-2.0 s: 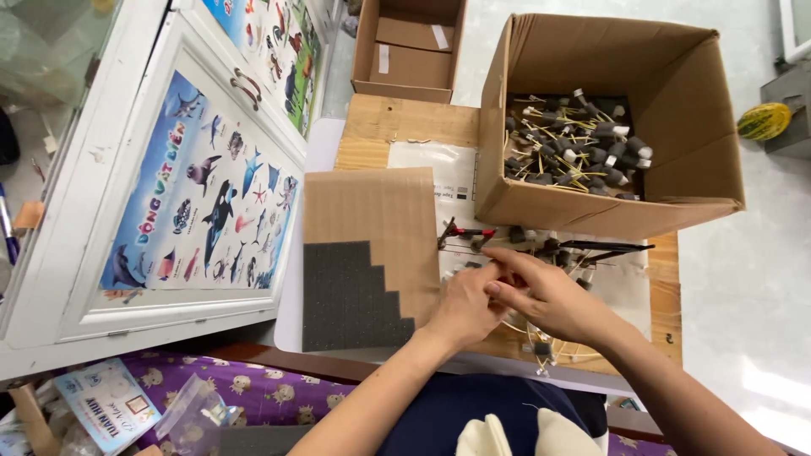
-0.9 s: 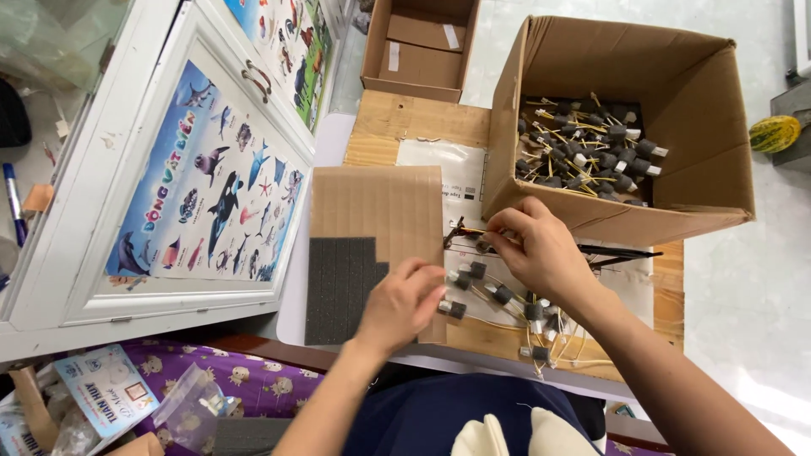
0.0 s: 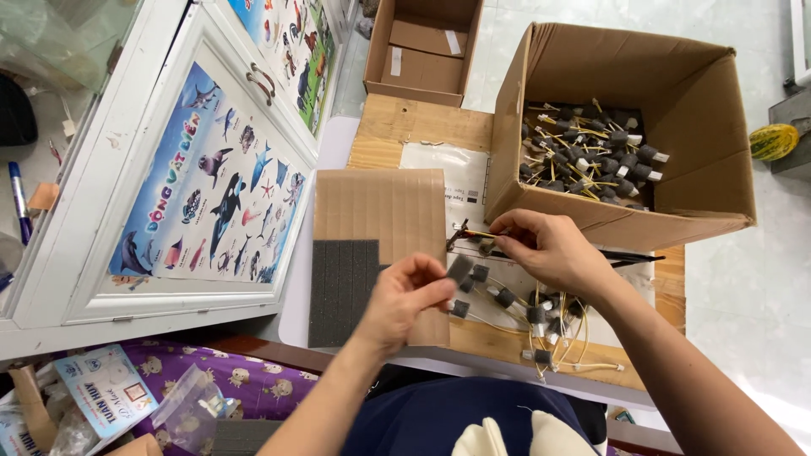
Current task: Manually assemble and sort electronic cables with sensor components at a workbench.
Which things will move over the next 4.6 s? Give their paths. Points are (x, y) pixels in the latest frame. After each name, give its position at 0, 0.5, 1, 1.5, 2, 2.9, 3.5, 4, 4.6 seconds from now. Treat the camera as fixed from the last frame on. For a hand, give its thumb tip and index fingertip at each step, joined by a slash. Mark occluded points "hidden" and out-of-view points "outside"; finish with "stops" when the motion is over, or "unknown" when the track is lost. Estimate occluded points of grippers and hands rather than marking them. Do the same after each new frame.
yellow-wired sensor cable: (480, 234) (490, 235) (490, 233) (485, 254) (484, 258) (599, 153) hidden hidden hidden
small gray foam strip: (459, 267) (484, 244) (487, 239) (487, 254) (480, 248) hidden hidden hidden hidden
yellow-wired sensor cable: (478, 317) (478, 317) (478, 317) (478, 317) (478, 317) (473, 313) (479, 268) (477, 230) (483, 232)
left hand: (456, 292)/(450, 284) (478, 253)/(472, 250) (470, 247)/(468, 268) (492, 260)/(498, 232) (446, 236)/(467, 205) (482, 273)/(479, 253) (448, 288)/(451, 286) (445, 269)/(446, 262) (372, 265)/(368, 242)
right hand: (499, 240)/(497, 231) (501, 240)/(497, 230) (504, 238)/(505, 234) (511, 254)/(507, 253) (506, 268)/(506, 263) (593, 164)/(590, 162) (516, 264)/(496, 262) (498, 245)/(485, 230) (499, 242)/(492, 211)

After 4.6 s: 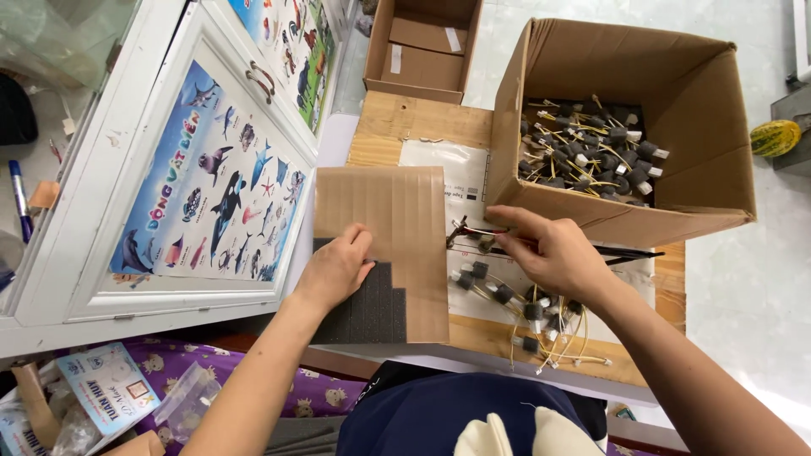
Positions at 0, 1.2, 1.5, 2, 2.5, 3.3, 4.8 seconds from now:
yellow-wired sensor cable: (480, 232) (486, 234) (487, 235) (488, 259) (486, 264) hidden hidden
small gray foam strip: hidden (485, 241) (486, 241) (488, 265) (486, 263) hidden hidden
yellow-wired sensor cable: hidden hidden hidden hidden hidden (471, 287) (485, 232)
left hand: (371, 266)/(367, 243) (475, 250)/(476, 250) (482, 246)/(489, 267) (478, 257)/(487, 249) (466, 256)/(474, 220) (468, 294)/(463, 285) (390, 293)/(397, 263)
right hand: (497, 241)/(490, 212) (503, 240)/(503, 226) (509, 244)/(505, 231) (512, 260)/(505, 248) (506, 275)/(511, 266) (526, 256)/(513, 260) (501, 240)/(491, 220)

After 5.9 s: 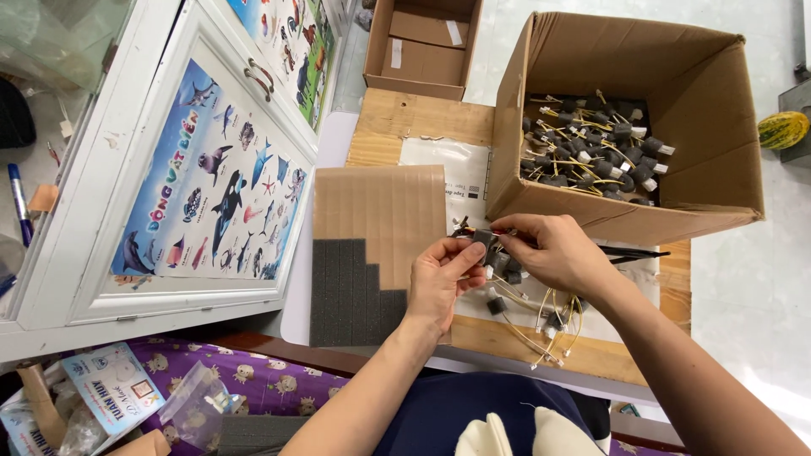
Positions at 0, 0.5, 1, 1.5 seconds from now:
yellow-wired sensor cable: (489, 234) (485, 233) (476, 250) (479, 261)
small gray foam strip: (483, 243) (484, 242) (483, 252) (487, 261)
left hand: (475, 247)/(473, 245) (470, 242)/(472, 268) (485, 255)/(481, 217) (488, 280)/(465, 191)
right hand: (503, 240)/(497, 228) (504, 239)/(506, 232) (510, 256)/(509, 249) (511, 255)/(510, 268)

